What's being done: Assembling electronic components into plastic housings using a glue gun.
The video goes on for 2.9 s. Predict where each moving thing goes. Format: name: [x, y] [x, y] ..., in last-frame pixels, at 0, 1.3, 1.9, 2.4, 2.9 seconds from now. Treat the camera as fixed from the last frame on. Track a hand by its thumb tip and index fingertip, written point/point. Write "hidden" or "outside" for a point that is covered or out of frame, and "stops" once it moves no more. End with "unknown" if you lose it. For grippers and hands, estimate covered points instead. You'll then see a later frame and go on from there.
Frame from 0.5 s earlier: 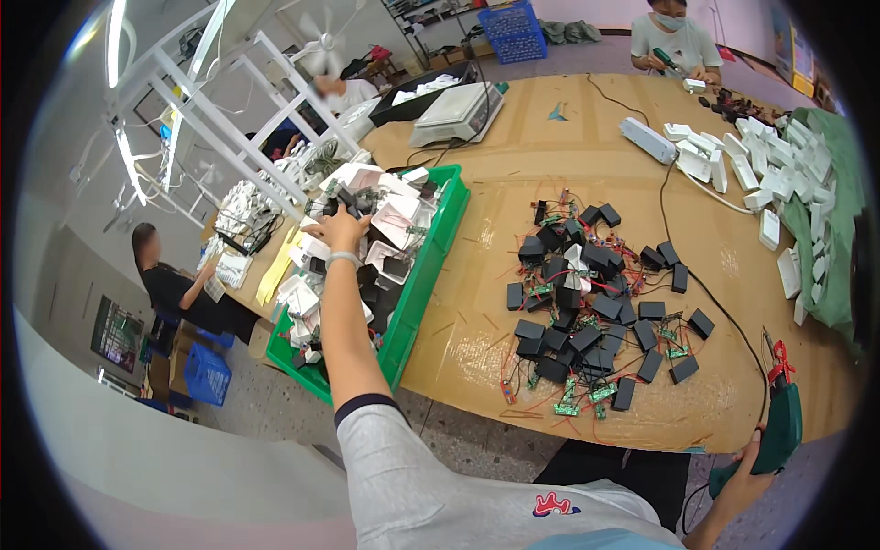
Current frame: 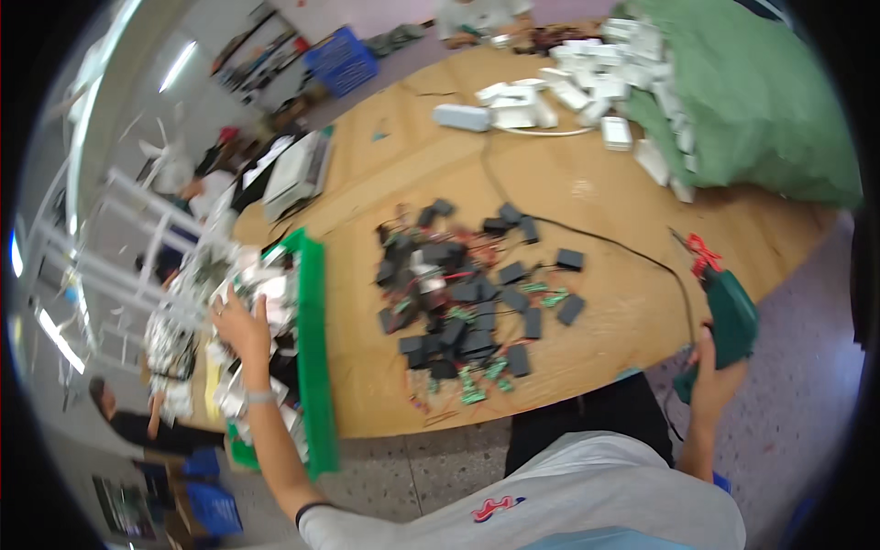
green glue gun with red tape: [729, 316] [768, 344] [763, 352] [752, 341] [746, 338]
white open plastic housing: hidden [562, 114] [613, 246] [602, 317] [596, 316]
left hand: [260, 296]/[226, 284] [554, 122]/[540, 104] [596, 244]/[584, 228] [583, 328]/[560, 296] [405, 281]/[396, 272]
right hand: [710, 331]/[711, 324] [749, 351]/[751, 339] [738, 366]/[741, 352] [729, 356]/[730, 343] [721, 356]/[720, 343]

